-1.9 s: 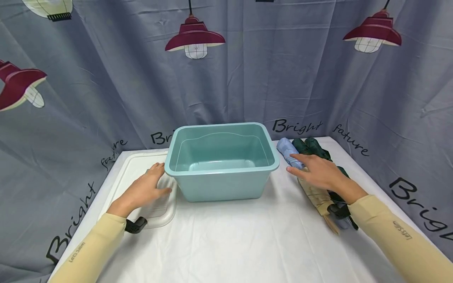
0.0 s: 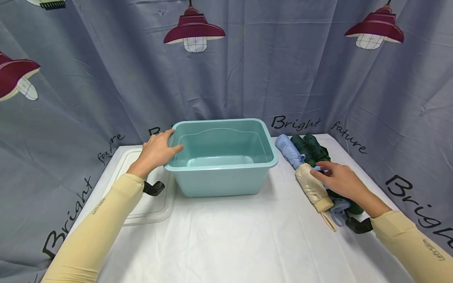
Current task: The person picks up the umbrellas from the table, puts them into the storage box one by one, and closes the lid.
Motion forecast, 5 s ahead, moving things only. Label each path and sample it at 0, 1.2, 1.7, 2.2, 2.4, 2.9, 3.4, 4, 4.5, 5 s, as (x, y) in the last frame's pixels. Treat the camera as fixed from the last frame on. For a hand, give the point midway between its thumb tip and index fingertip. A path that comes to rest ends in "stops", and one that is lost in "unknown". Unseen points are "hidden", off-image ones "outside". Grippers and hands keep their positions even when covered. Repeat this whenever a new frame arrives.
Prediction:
beige folded umbrella: (314, 186) (314, 186) (307, 188) (307, 187) (306, 187) (300, 175) (296, 155) (291, 137) (281, 126) (269, 122)
right hand: (320, 169) (309, 175) (306, 175) (307, 173) (306, 172) (302, 161) (300, 140) (294, 122) (284, 110) (272, 107)

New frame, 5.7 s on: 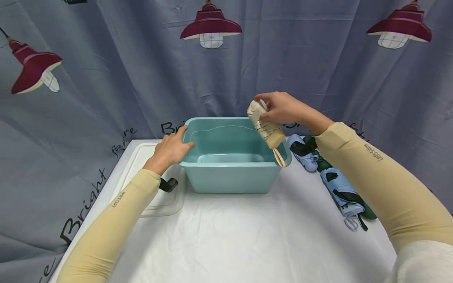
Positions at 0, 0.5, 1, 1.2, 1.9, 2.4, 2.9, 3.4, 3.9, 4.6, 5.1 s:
beige folded umbrella: (265, 124) (245, 127) (228, 130) (222, 133) (212, 145) (207, 151) (203, 155) stops
right hand: (263, 109) (243, 112) (226, 117) (221, 120) (210, 132) (205, 143) (203, 148) (203, 153) (202, 154) (201, 153) (200, 148)

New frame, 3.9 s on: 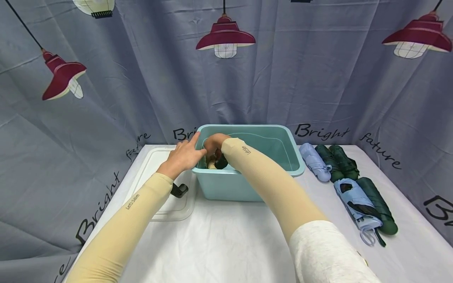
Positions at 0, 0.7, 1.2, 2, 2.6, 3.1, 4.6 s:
right hand: (214, 161) (213, 160) (212, 154) (230, 148) (263, 145) (300, 142) (346, 157)

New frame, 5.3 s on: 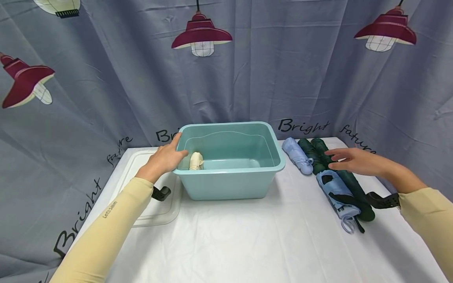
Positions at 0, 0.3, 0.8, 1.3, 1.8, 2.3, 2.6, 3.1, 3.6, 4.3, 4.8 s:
light blue and black folded umbrella: (338, 194) (338, 194) (338, 194) (338, 194) (335, 195) (333, 194) (332, 194) (330, 194) (329, 195) (327, 188) (319, 176)
right hand: (333, 160) (334, 164) (334, 170) (334, 176) (337, 179) (336, 179) (335, 181) (330, 179) (328, 179) (324, 171) (317, 158)

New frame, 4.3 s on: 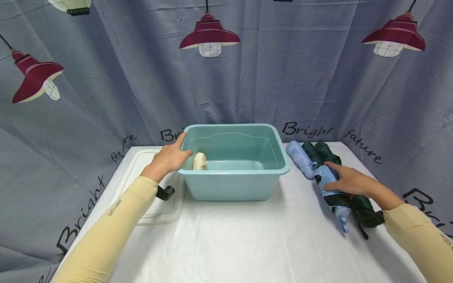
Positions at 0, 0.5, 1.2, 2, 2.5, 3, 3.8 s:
light blue and black folded umbrella: (333, 192) (326, 179) (321, 158) (297, 144) (275, 141) (253, 140) (233, 152)
right hand: (329, 175) (322, 162) (315, 141) (290, 126) (271, 125) (249, 127) (228, 141)

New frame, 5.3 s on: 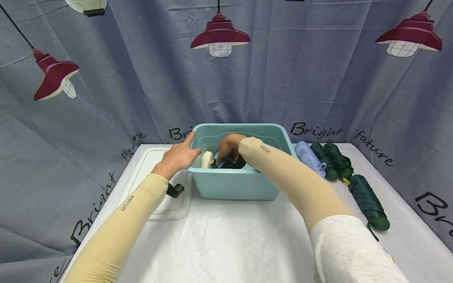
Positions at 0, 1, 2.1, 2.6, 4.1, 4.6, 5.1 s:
right hand: (225, 164) (218, 157) (246, 147) (276, 141) (345, 150) (356, 158) (361, 164)

